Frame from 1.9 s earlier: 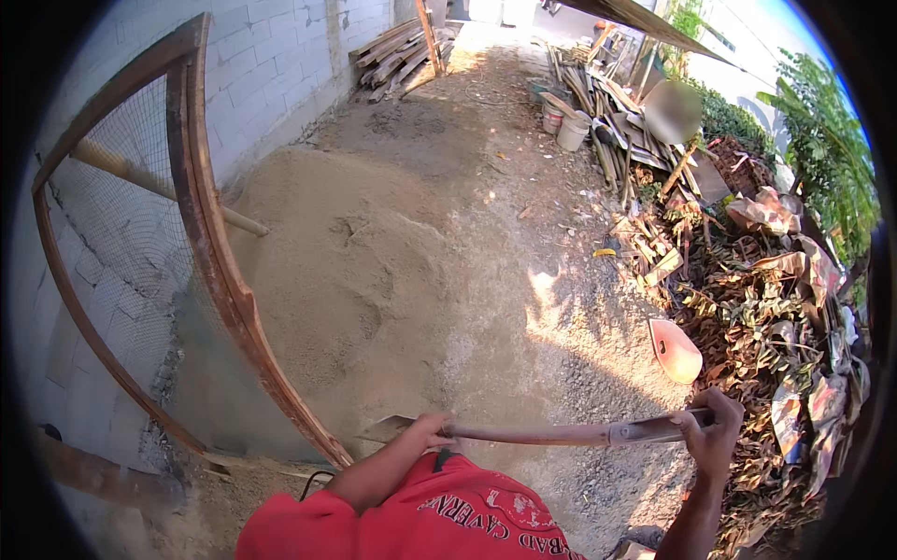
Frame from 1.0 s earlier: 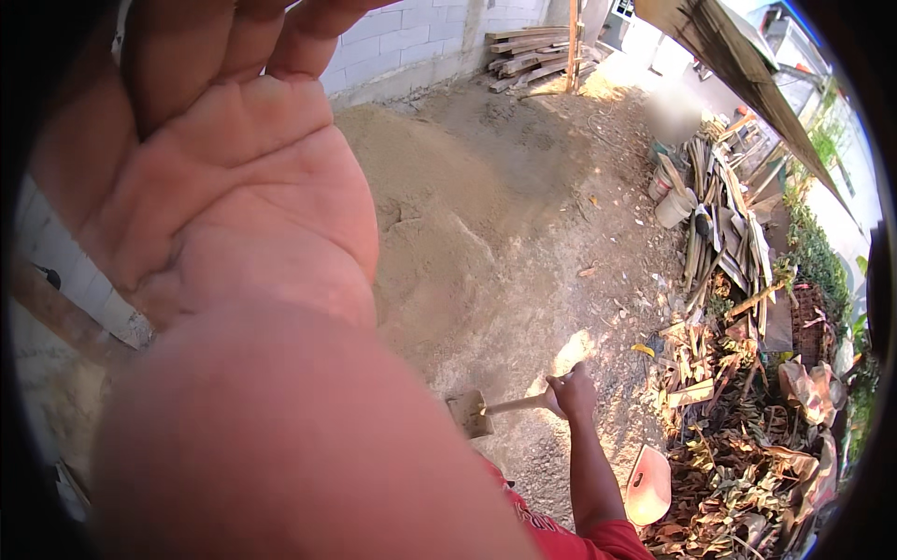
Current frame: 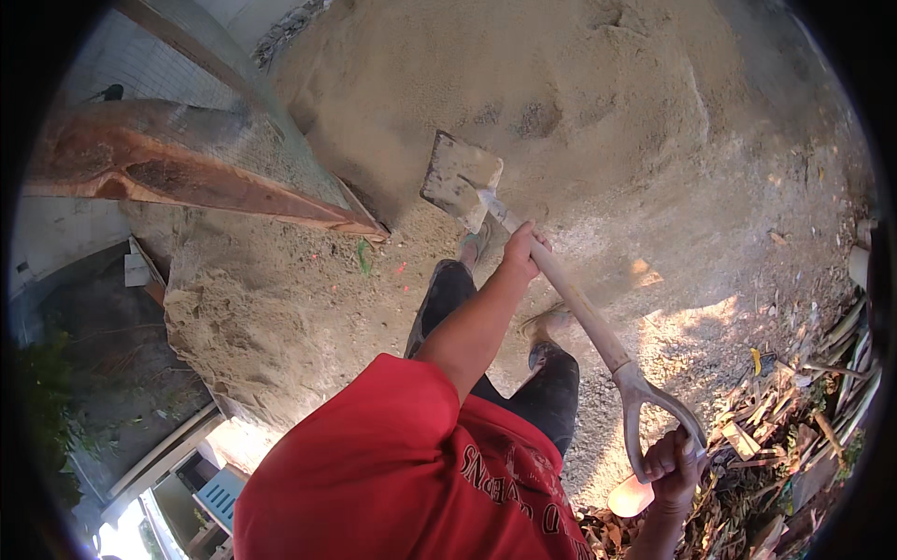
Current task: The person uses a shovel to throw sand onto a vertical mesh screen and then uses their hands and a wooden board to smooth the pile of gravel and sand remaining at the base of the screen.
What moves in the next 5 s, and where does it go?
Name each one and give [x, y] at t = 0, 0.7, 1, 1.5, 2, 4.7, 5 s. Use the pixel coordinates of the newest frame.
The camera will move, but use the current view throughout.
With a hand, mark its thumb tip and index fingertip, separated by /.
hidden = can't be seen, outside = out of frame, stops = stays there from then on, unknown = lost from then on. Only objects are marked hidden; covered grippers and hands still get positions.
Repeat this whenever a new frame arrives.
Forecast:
D-handle shovel: [561, 283] [388, 198] [410, 193] [452, 54] [559, 199] [126, 281] [127, 262]
left hand: [528, 219]/[534, 229] [371, 169]/[371, 173] [395, 169]/[394, 172] outside/[447, 4] [589, 200]/[584, 208] unknown
right hand: [690, 440]/[675, 434] [425, 259]/[436, 269] [476, 263]/[482, 278] [474, 256]/[491, 257] [633, 426]/[635, 420] [117, 291]/[127, 282] [126, 273]/[133, 267]

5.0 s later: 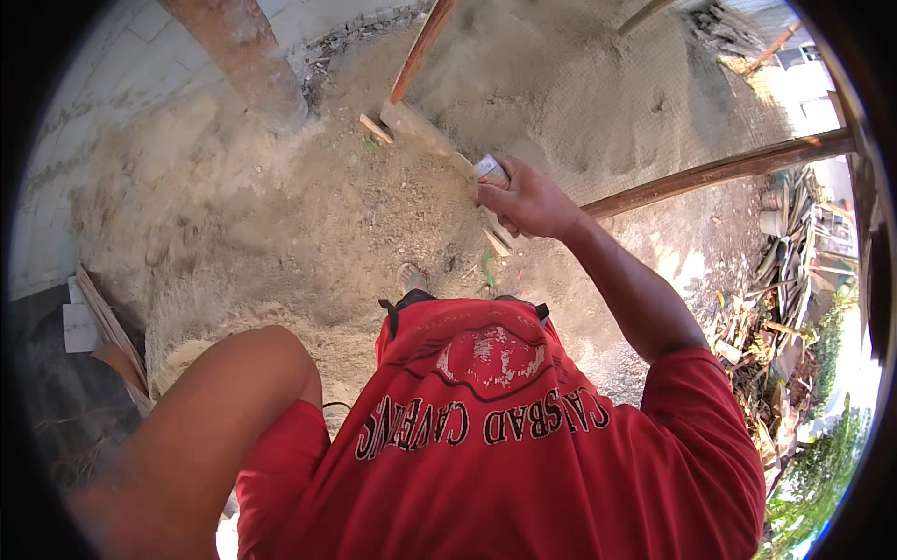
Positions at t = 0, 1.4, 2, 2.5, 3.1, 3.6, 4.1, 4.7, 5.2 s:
D-handle shovel: [481, 172] [475, 174] [446, 147] [417, 143] [426, 208] [512, 246] [499, 293] [519, 379] [487, 309]
right hand: [482, 194]/[493, 189] [472, 212]/[495, 169] [409, 192]/[444, 140] [407, 168]/[406, 115] [445, 296]/[416, 253] [496, 358]/[527, 297] [497, 399]/[524, 360] [576, 493]/[571, 497] [552, 413]/[550, 416]

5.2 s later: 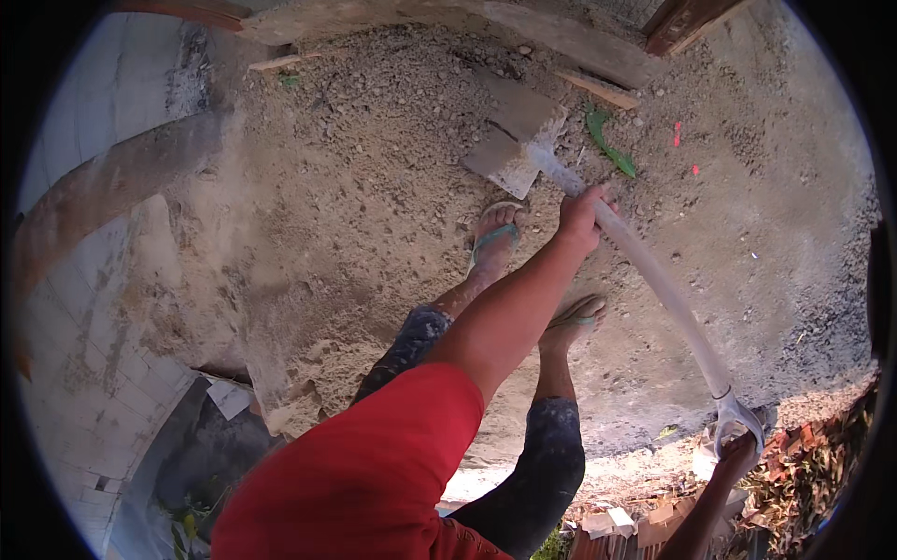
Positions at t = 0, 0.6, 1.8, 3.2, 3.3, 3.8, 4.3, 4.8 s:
D-handle shovel: [624, 238] [606, 252] hidden [487, 528] [494, 533] [509, 533] [515, 539] [493, 520]
left hand: [600, 185]/[598, 191] [575, 186]/[571, 191] unknown
right hand: [753, 430]/[747, 442] [721, 412]/[718, 421] [588, 419]/[568, 419] [642, 541]/[652, 537] [630, 554]/[633, 552] outside [580, 530]/[580, 529] [547, 522]/[548, 521]

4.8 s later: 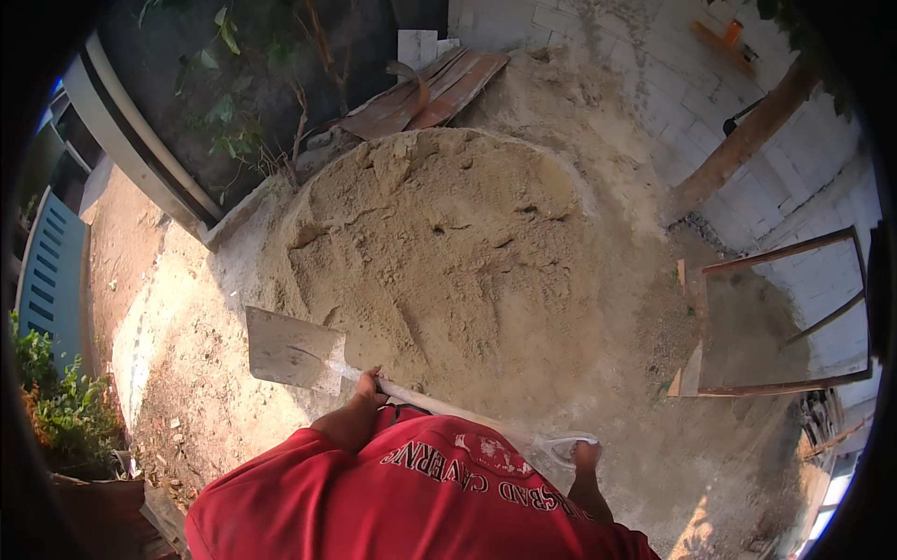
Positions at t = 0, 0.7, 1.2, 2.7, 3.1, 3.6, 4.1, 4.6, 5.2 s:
D-handle shovel: [421, 400] [391, 346] [408, 301] [426, 301] [355, 374] [298, 394] [222, 359] [186, 312] [214, 280]
left hand: [378, 364]/[377, 370] [346, 320]/[346, 328] [347, 271]/[350, 278] [400, 269]/[398, 274] [306, 358]/[310, 364] [258, 375]/[262, 381] [197, 336]/[199, 342] [154, 290]/[158, 296] [232, 238]/[226, 240]
right hand: [579, 438]/[578, 439] [560, 368]/[560, 370] [559, 332]/[561, 335] [595, 371]/[595, 375] [536, 353]/[533, 356] [466, 380]/[465, 389] [365, 379]/[363, 384] [294, 333]/[296, 340] [224, 404]/[224, 403]

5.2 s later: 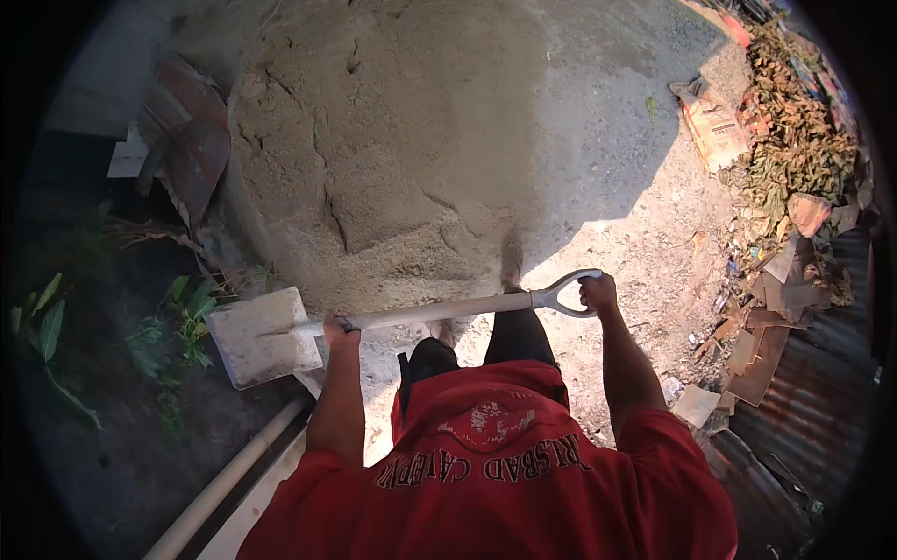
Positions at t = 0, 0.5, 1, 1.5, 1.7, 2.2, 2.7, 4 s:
D-handle shovel: [399, 316] [529, 372] [500, 332] [473, 304] [456, 282] [448, 173] [428, 66] outside
left hand: [332, 309]/[335, 315] [514, 330]/[512, 334] [479, 291]/[478, 295] [436, 261]/[437, 266] [402, 241]/[403, 244] [380, 155]/[384, 157] [365, 56]/[370, 56] outside
right hand: [582, 280]/[580, 283] [649, 450]/[646, 454] [603, 390]/[600, 395] [611, 348]/[609, 351] [613, 286]/[616, 290] [610, 68]/[620, 73] outside outside

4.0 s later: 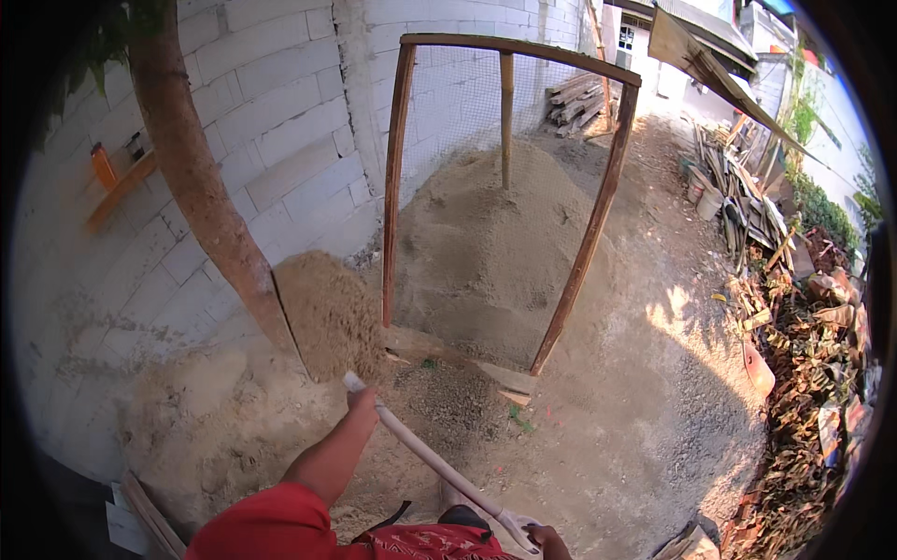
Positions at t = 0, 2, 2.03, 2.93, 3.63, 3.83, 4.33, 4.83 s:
D-handle shovel: [392, 423] outside outside [250, 559] [246, 558] [246, 558] [246, 558] hidden
left hand: [393, 395]/[378, 391] outside outside outside outside outside [414, 517]/[398, 508] [391, 423]/[380, 429]
right hand: [529, 529]/[530, 534] [467, 534]/[472, 530] [458, 533]/[463, 528] outside [570, 552]/[589, 553] [575, 550]/[590, 551] [531, 513]/[541, 515] [550, 479]/[552, 493]

